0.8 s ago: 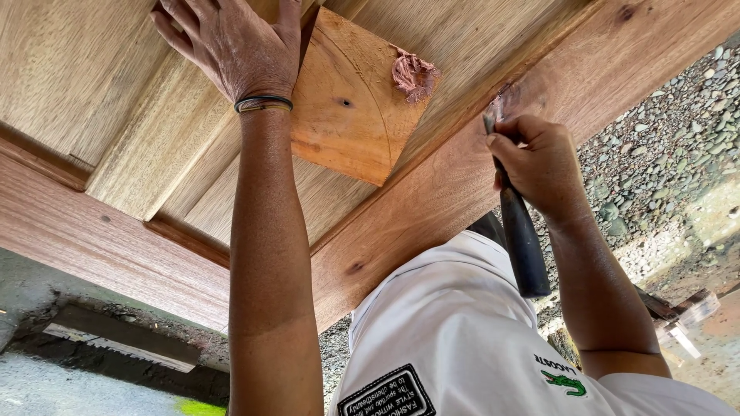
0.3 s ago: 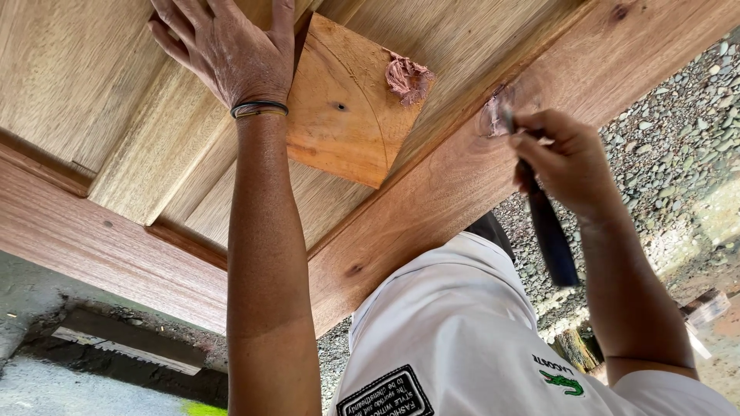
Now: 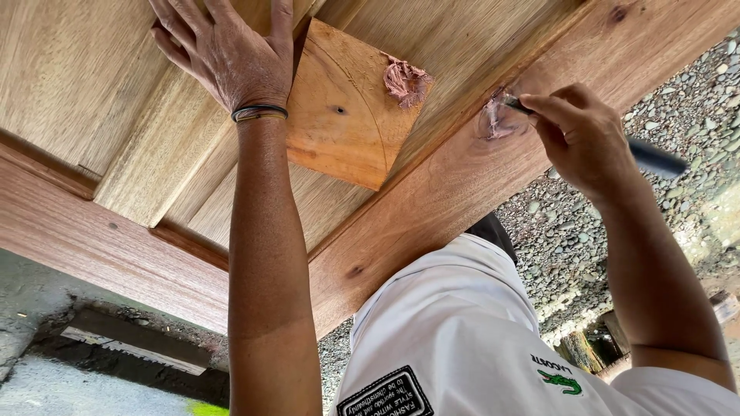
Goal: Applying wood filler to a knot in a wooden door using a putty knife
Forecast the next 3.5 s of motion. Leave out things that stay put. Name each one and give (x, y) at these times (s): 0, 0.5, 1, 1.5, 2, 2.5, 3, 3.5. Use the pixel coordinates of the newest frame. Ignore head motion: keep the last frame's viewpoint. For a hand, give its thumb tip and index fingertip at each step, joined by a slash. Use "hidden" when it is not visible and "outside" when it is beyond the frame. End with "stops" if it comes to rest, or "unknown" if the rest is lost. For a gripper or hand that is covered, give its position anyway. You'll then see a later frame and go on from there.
black-handled putty knife: (594, 134) (616, 55) (603, 30) (613, 29) (624, 29) (618, 41) (628, 36) (634, 41)
right hand: (536, 121)/(525, 102) (535, 88)/(514, 88) (527, 81)/(513, 85) (546, 84)/(518, 88) (554, 71)/(531, 82) (540, 91)/(523, 96) (553, 89)/(543, 83) (556, 90)/(541, 78)

